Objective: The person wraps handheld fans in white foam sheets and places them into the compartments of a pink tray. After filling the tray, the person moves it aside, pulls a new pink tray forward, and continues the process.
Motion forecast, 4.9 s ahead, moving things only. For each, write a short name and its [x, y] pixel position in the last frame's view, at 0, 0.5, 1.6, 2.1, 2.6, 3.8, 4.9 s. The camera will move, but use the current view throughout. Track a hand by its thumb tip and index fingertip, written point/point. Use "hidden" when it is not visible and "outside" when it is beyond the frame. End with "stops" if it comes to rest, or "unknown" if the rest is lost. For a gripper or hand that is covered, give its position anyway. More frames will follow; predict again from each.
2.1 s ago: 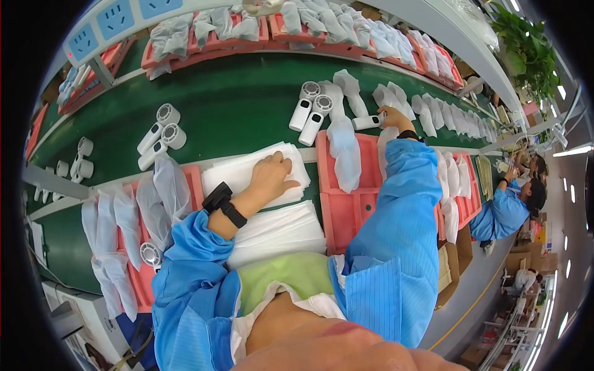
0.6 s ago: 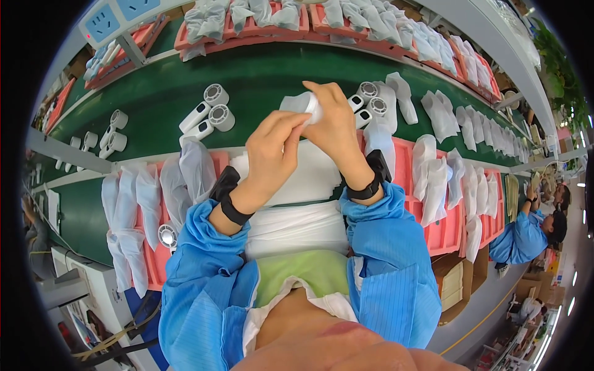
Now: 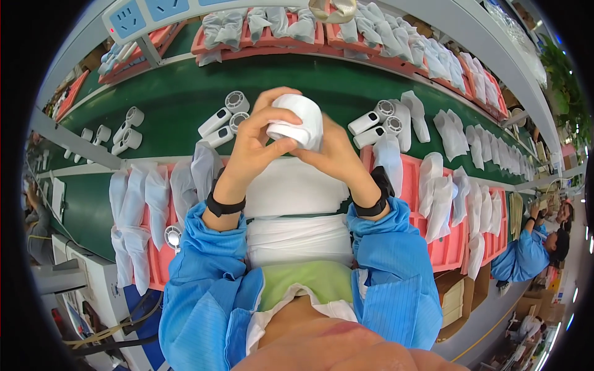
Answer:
white handheld fan: [297, 123] [291, 116] [300, 108] stops
white handheld fan: [371, 117] [371, 117] [371, 117] [343, 91] [337, 115] [291, 117] [325, 93]
white foam sleeve: [299, 119] [289, 112] [300, 108] stops
white foam sleeve: [295, 185] [295, 185] [295, 185] [274, 171] [286, 153] [286, 111] [325, 93]
left hand: [301, 147]/[297, 114] [290, 132]/[278, 127] [293, 174]/[288, 167] [298, 164]/[295, 162] [294, 124]/[295, 124] [305, 140]/[300, 103] [298, 170]/[291, 164]
right hand: [294, 147]/[303, 116] [295, 142]/[300, 119] [296, 102]/[298, 93] [358, 93]/[357, 80] [329, 132]/[332, 96] [302, 142]/[323, 105] [322, 102]/[333, 98]

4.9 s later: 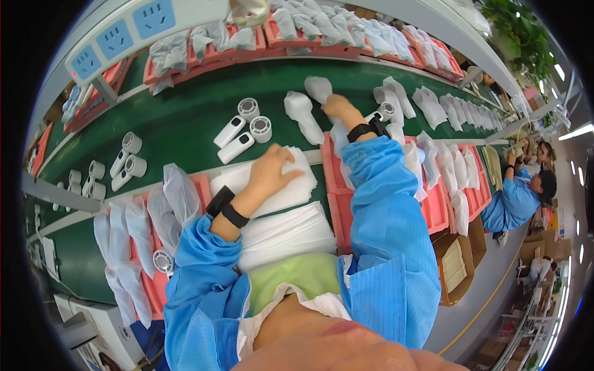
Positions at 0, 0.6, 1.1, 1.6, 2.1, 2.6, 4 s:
white handheld fan: [321, 93] [388, 123] stops
white handheld fan: [379, 115] [370, 122] [341, 111] [282, 139] [311, 116] [269, 112] [351, 93]
white foam sleeve: [321, 93] [388, 123] stops
white foam sleeve: [265, 182] [264, 183] [272, 158] [277, 129] [308, 112] [268, 107] [351, 93]
left hand: [295, 171]/[289, 164] [291, 181]/[287, 178] [288, 127]/[285, 128] [275, 128]/[274, 120] [292, 149]/[301, 122] [280, 138]/[274, 103] [312, 183]/[307, 176]
right hand: [319, 102]/[330, 98] [384, 126]/[388, 119] [354, 119]/[356, 89] [276, 152]/[278, 109] [299, 124]/[316, 94] [282, 148]/[301, 107] [336, 102]/[343, 103]

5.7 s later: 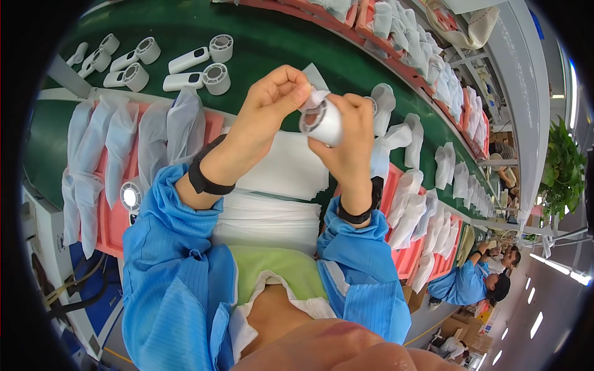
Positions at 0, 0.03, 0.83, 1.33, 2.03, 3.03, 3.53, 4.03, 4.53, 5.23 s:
white handheld fan: [320, 121] [316, 119] [326, 105] [297, 94] [298, 79] [290, 70] stops
white handheld fan: [371, 107] [371, 107] [371, 107] [371, 107] [371, 107] [371, 107] [353, 97] [191, 67] [147, 82] [120, 51]
white foam sleeve: [314, 88] [313, 85] [311, 98] [301, 86] [299, 76] [290, 70] stops
white foam sleeve: [283, 167] [283, 167] [283, 167] [283, 167] [283, 167] [283, 167] [236, 147] [197, 114] [173, 84] [175, 54]
left hand: [307, 87]/[310, 88] [310, 89]/[312, 89] [321, 141]/[334, 125] [307, 119]/[317, 76] [290, 95]/[276, 82] [291, 163]/[287, 152] [284, 155]/[282, 151] [265, 88]/[263, 90] [231, 69]/[232, 65] [239, 97]/[249, 43]
right hand: [313, 132]/[335, 93] [309, 132]/[332, 91] [306, 119]/[346, 78] [301, 116]/[331, 78] [285, 108]/[305, 93] [356, 96]/[361, 79] [377, 109]/[384, 93] [315, 112]/[344, 69] [237, 109]/[238, 67] [232, 101]/[275, 58]

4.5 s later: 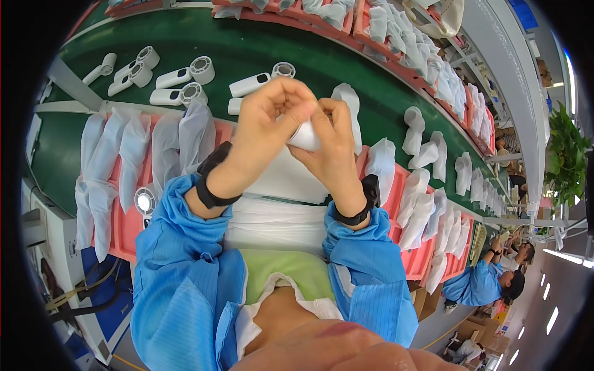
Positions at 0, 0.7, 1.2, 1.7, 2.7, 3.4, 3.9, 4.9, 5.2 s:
white handheld fan: [304, 133] [305, 104] [311, 79] [307, 78] [329, 89] stops
white handheld fan: [237, 107] [237, 107] [237, 107] [237, 107] [297, 104] [277, 104] [276, 91] [266, 70] [317, 67]
white foam sleeve: [303, 130] [304, 102] [314, 80] [308, 79] [329, 89] stops
white foam sleeve: [283, 176] [283, 176] [283, 176] [283, 176] [259, 160] [256, 94] [274, 86] [266, 70] [320, 68]
left hand: [309, 106]/[309, 102] [313, 130]/[329, 84] [290, 110]/[284, 73] [278, 99]/[269, 91] [299, 173]/[296, 164] [256, 76]/[261, 77] [275, 121]/[280, 111] [247, 90]/[240, 79] [258, 89]/[253, 83]
right hand: [301, 138]/[308, 101] [310, 135]/[345, 97] [296, 132]/[309, 102] [297, 115]/[314, 96] [296, 114]/[312, 94] [279, 128]/[291, 84] [276, 110]/[299, 68] [265, 110]/[275, 90] [314, 89]/[333, 85]

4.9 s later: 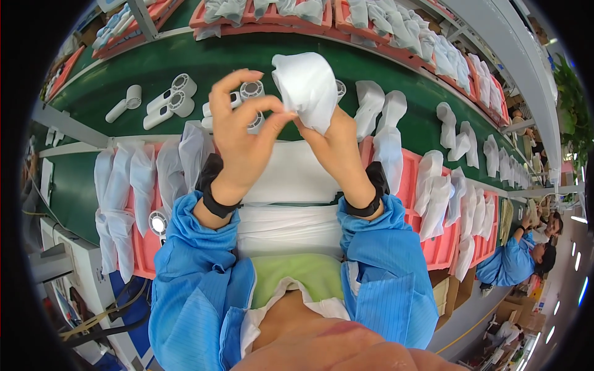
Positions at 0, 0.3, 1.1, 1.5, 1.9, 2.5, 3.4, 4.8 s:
white handheld fan: [307, 89] [346, 76] [402, 119] stops
white handheld fan: [338, 90] [338, 90] [322, 107] [339, 100] [355, 105] [275, 120] [253, 101] [295, 86]
white foam sleeve: [307, 89] [346, 76] [402, 119] stops
white foam sleeve: [290, 173] [290, 173] [281, 170] [291, 163] [281, 136] [263, 106] [260, 93] [294, 85]
left hand: [281, 108]/[272, 99] [287, 104]/[281, 99] [323, 172]/[320, 167] [311, 144]/[308, 141] [289, 113]/[288, 113] [259, 97]/[265, 93] [279, 118]/[268, 81] [275, 95]/[263, 82]
right hand: [298, 124]/[305, 103] [338, 95]/[355, 88] [339, 110]/[341, 95] [346, 104]/[353, 83] [372, 117]/[389, 86] [277, 138]/[278, 83] [284, 130]/[297, 89] [309, 114]/[317, 93]

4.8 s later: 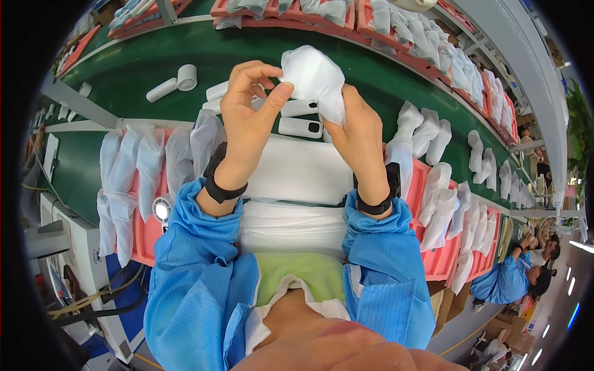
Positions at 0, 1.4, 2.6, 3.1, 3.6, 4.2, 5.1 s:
white handheld fan: [315, 82] [387, 103] stops
white handheld fan: [306, 128] [329, 132] [360, 112] [313, 109] [318, 103] [296, 88] [359, 89]
white foam sleeve: [314, 80] [387, 103] stops
white foam sleeve: [297, 171] [297, 171] [313, 148] [308, 108] [317, 97] [294, 85] [359, 89]
left hand: [291, 88]/[279, 73] [340, 187]/[336, 177] [321, 125]/[317, 127] [305, 107]/[300, 99] [317, 115]/[319, 86] [307, 108]/[288, 84] [338, 176]/[335, 165]
right hand: [324, 113]/[335, 91] [353, 145]/[352, 125] [352, 128]/[365, 97] [299, 125]/[309, 81] [305, 115]/[335, 84] [311, 115]/[324, 97] [381, 104]/[394, 95]

